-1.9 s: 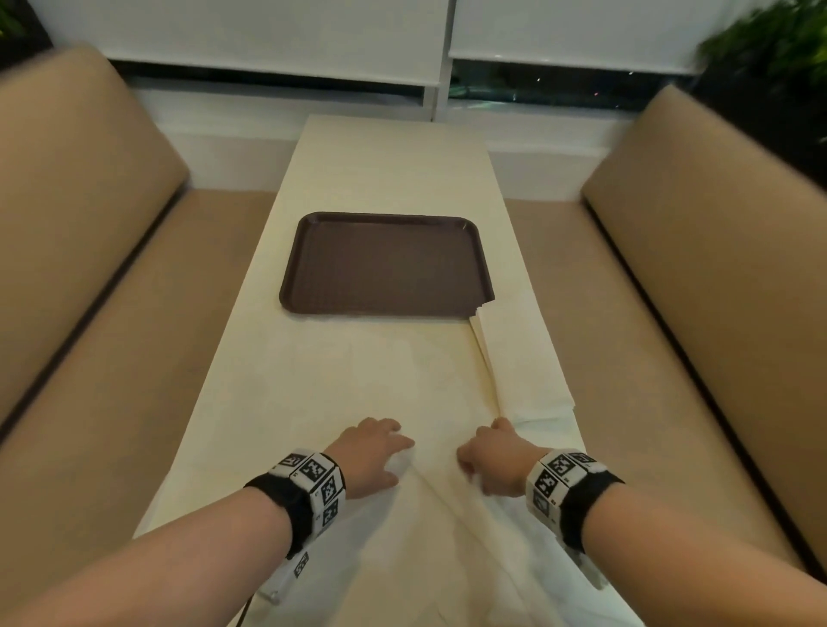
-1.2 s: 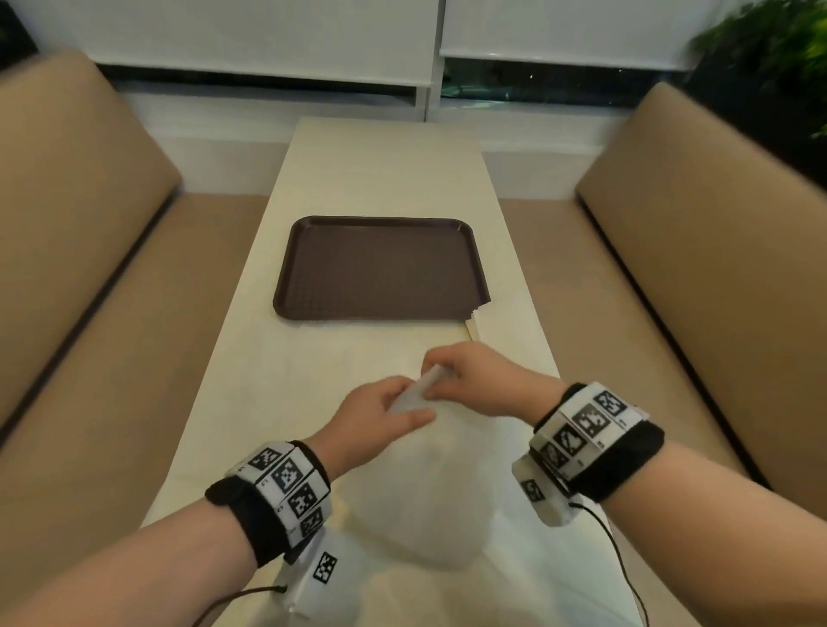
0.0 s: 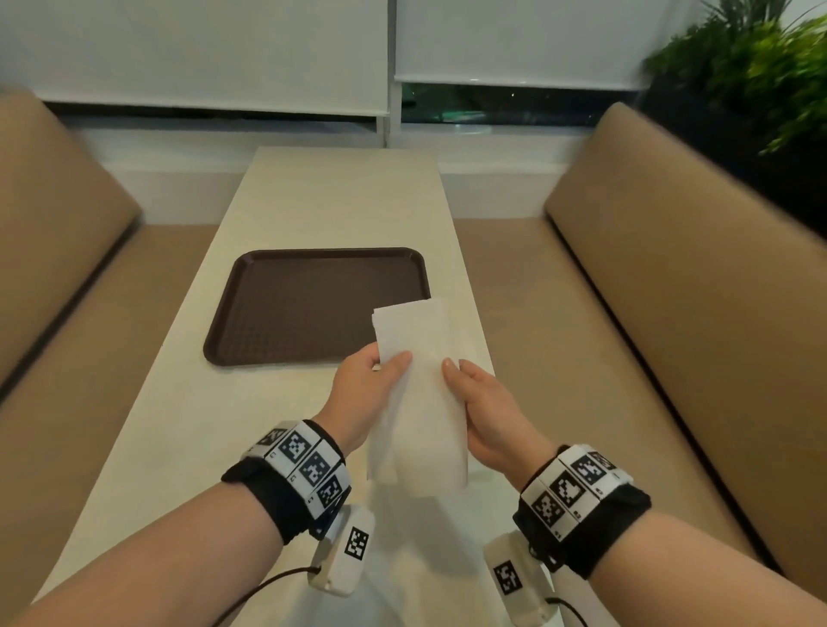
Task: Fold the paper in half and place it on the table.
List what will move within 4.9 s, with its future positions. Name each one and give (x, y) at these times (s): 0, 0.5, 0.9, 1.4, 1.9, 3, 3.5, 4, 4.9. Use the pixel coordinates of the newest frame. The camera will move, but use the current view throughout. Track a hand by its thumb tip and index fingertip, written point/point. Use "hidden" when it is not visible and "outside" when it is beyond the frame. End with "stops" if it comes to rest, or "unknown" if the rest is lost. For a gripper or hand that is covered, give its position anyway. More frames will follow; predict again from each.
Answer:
white paper napkin: (419, 394) (440, 389) (441, 400) (447, 411) (425, 390) (456, 401) (457, 400) (458, 403) (442, 409)
left hand: (405, 350)/(412, 350) (425, 354)/(418, 371) (435, 377)/(383, 336) (438, 375)/(404, 328) (394, 350)/(406, 368) (442, 376)/(431, 383) (443, 379)/(404, 356) (448, 386)/(416, 357) (329, 420)/(326, 398)
right hand: (440, 363)/(424, 369) (461, 371)/(442, 378) (452, 381)/(455, 399) (477, 350)/(472, 376) (448, 402)/(448, 420) (453, 389)/(459, 349) (454, 398)/(471, 360) (463, 386)/(489, 354) (426, 550)/(415, 523)

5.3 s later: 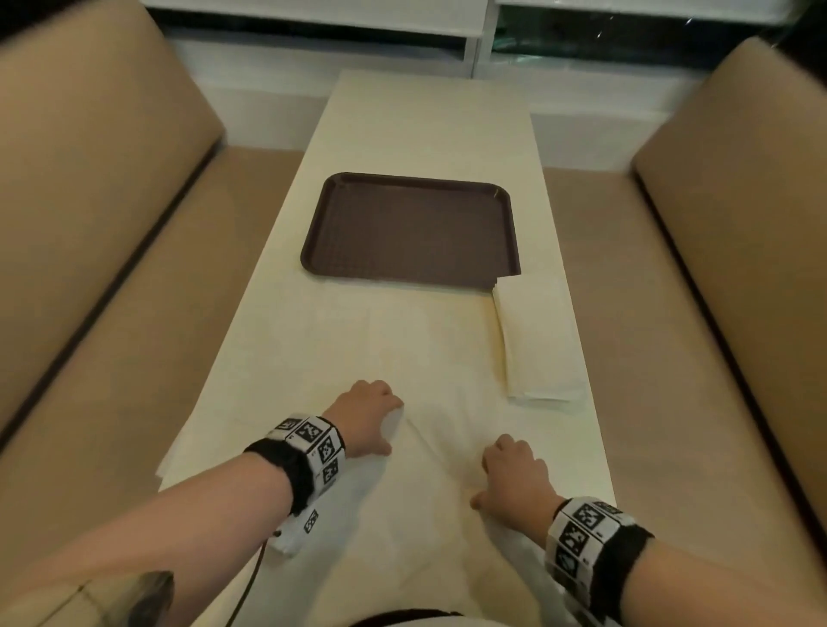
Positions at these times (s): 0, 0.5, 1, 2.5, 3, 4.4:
white paper napkin: (472, 485) (493, 373) (474, 339) (443, 307) (425, 314) (499, 374)
left hand: (394, 447)/(401, 403) (419, 371)/(406, 331) (437, 286)/(470, 310) (421, 284)/(441, 281) (390, 268)/(422, 272) (508, 311)/(510, 311)
right hand: (467, 494)/(485, 464) (499, 388)/(500, 368) (466, 363)/(463, 332) (473, 344)/(489, 314) (458, 371)/(455, 370) (526, 405)/(533, 425)

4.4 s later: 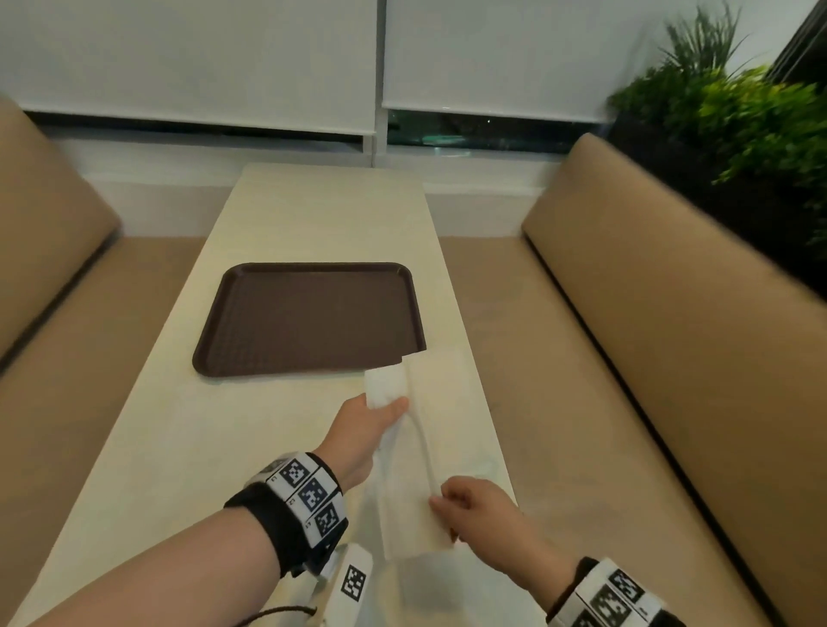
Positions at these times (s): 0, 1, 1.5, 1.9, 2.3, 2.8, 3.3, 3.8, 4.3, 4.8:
white paper napkin: (407, 463) (448, 416) (455, 412) (454, 410) (454, 410) (454, 410) (454, 410) hidden hidden hidden
white paper napkin: hidden hidden hidden hidden (339, 588) (317, 603) (331, 504) (368, 449) (384, 378) (343, 410)
left hand: (404, 399)/(408, 397) (433, 384)/(391, 383) (429, 372)/(392, 376) (295, 380)/(293, 378) (272, 570)/(280, 501) (271, 553)/(271, 536) (256, 504)/(233, 502) (278, 494)/(271, 495) (291, 403)/(287, 391) (275, 338)/(368, 352)
right hand: (430, 498)/(439, 519) (461, 404)/(485, 387) (463, 393)/(480, 391) (482, 405)/(481, 378) (336, 597)/(356, 548) (307, 589)/(330, 521) (337, 457)/(352, 469) (379, 377)/(398, 399) (396, 299)/(405, 323) (373, 346)/(375, 377)

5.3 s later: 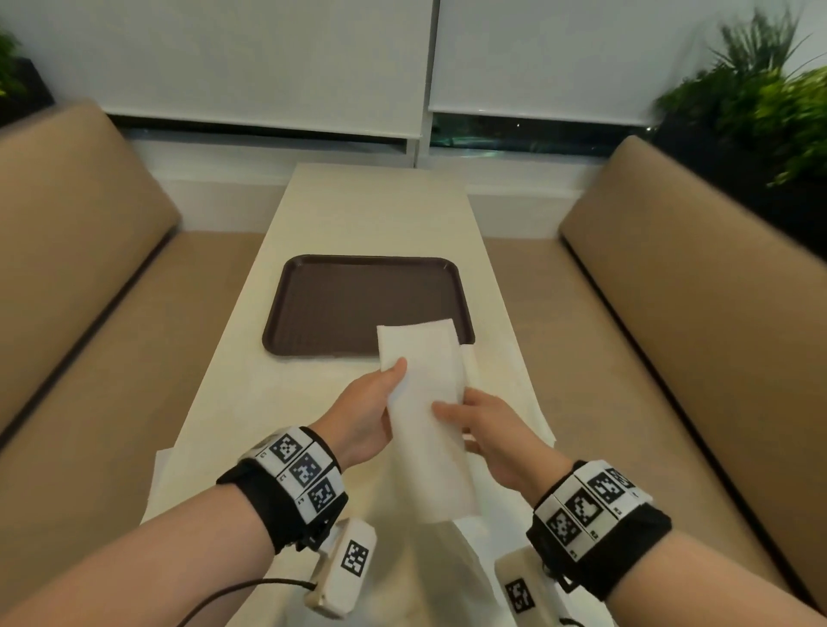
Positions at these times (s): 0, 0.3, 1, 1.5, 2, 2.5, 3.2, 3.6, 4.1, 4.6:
white paper napkin: (429, 420) (486, 409) (505, 391) (510, 387) (505, 405) (505, 405) (505, 405) (505, 405) (505, 405) hidden
white paper napkin: hidden hidden hidden hidden (476, 541) (455, 493) (410, 353) (457, 351) (446, 365) (442, 358)
left hand: (405, 360)/(431, 369) (463, 399)/(465, 390) (493, 379)/(467, 369) (477, 340)/(436, 350) (415, 226)/(403, 229) (376, 481)/(380, 457) (357, 319)/(441, 345) (412, 359)/(378, 337) (417, 357)/(411, 330) (430, 351)/(444, 357)
right hand: (434, 404)/(435, 396) (497, 397)/(500, 399) (513, 384)/(529, 362) (529, 360)/(545, 360) (439, 565)/(440, 503) (465, 495)/(487, 506) (451, 355)/(454, 373) (533, 353)/(525, 362) (511, 356)/(520, 378) (410, 420)/(426, 425)

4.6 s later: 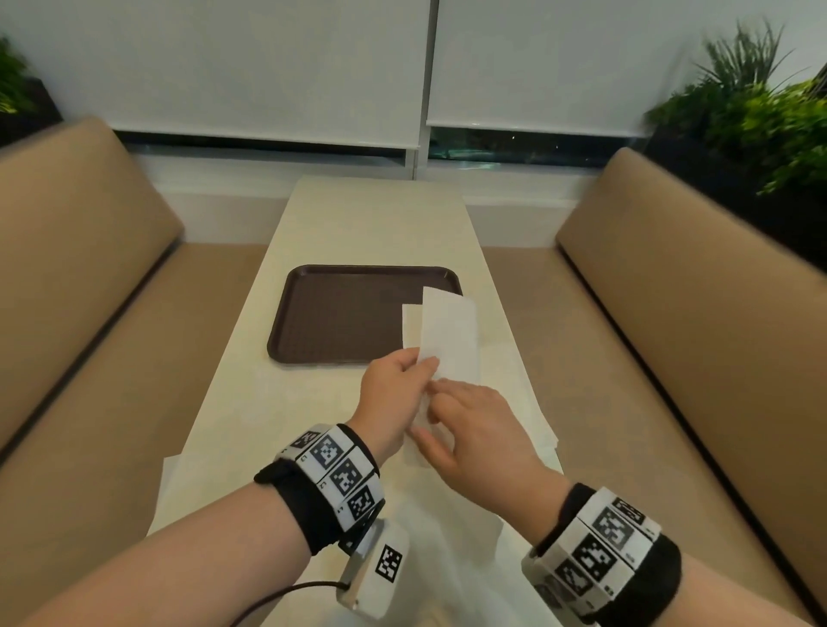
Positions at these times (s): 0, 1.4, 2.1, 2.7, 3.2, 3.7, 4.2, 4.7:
white paper napkin: (446, 362) (519, 379) (522, 366) stops
white paper napkin: hidden hidden (458, 522) (469, 400) (466, 400) (467, 398) (480, 431) (506, 434)
left hand: (435, 355)/(448, 361) (492, 384)/(464, 367) (425, 295)/(410, 292) (399, 410)/(400, 434) (406, 386)/(347, 327) (397, 390)/(391, 348) (393, 403)/(413, 404) (397, 411)/(428, 420)
right hand: (416, 421)/(432, 427) (519, 377)/(526, 373) (470, 531)/(480, 508) (492, 392)/(472, 378) (548, 407)/(550, 414) (530, 406)/(512, 394) (548, 358)/(512, 379) (559, 405)/(550, 371)

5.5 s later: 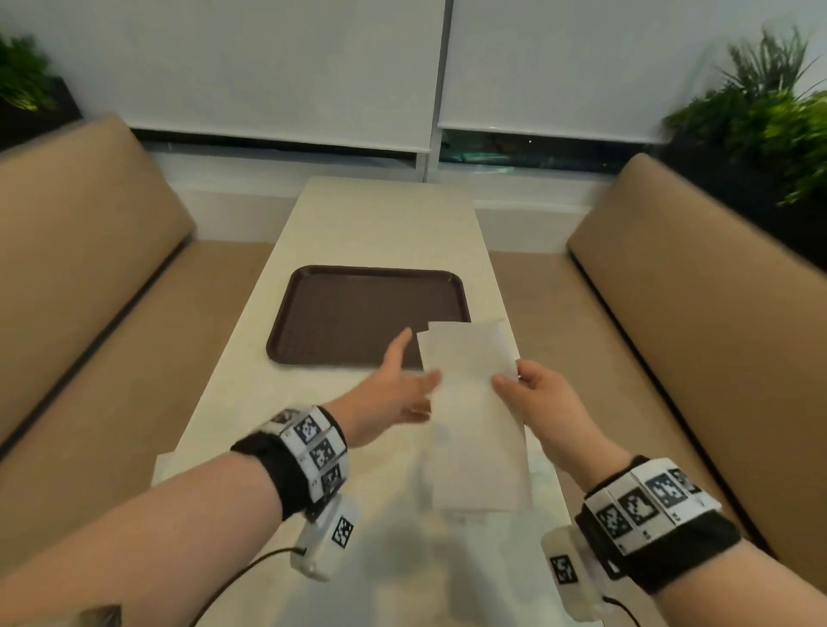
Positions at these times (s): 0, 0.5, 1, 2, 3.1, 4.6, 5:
white paper napkin: (474, 416) (501, 409) (502, 412) (500, 389) stops
white paper napkin: hidden hidden hidden (388, 557) (436, 499) (497, 433) (506, 373)
left hand: (438, 371)/(412, 326) (489, 384)/(465, 343) (485, 387)/(452, 378) (356, 414)/(341, 393) (411, 535)/(414, 456) (487, 395)/(487, 395) (489, 362)/(461, 324)
right hand: (494, 378)/(487, 380) (527, 385)/(530, 382) (515, 385)/(525, 377) (417, 542)/(441, 526) (459, 449)/(452, 456) (498, 406)/(497, 413) (529, 375)/(535, 390)

